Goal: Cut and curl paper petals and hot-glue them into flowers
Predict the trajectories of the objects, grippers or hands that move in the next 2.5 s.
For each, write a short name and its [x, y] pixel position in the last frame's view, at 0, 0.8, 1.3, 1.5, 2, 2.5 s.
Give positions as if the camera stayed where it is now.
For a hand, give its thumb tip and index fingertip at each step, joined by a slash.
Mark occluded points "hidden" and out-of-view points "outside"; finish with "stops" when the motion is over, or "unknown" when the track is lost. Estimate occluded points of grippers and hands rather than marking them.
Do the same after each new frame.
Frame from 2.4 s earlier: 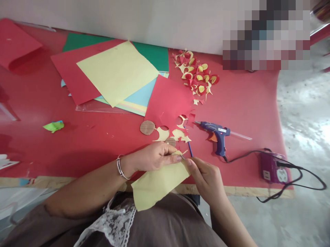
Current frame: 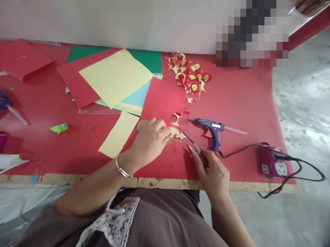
small red-handled snips: [200, 153] [196, 153] [185, 144] stops
thin yellow paper strip: [175, 139] [170, 137] [174, 142] [176, 144] [172, 148] [169, 146]
left hand: [167, 136]/[167, 138] [170, 136]/[167, 141] [174, 142]/[169, 144] [173, 139]/[167, 146] [175, 145]/[171, 145] [168, 140]/[169, 138]
right hand: [194, 155]/[198, 154] [194, 155]/[198, 152] [184, 155]/[179, 154] [183, 155]/[178, 152] [175, 154]/[168, 151] [174, 155]/[169, 153]

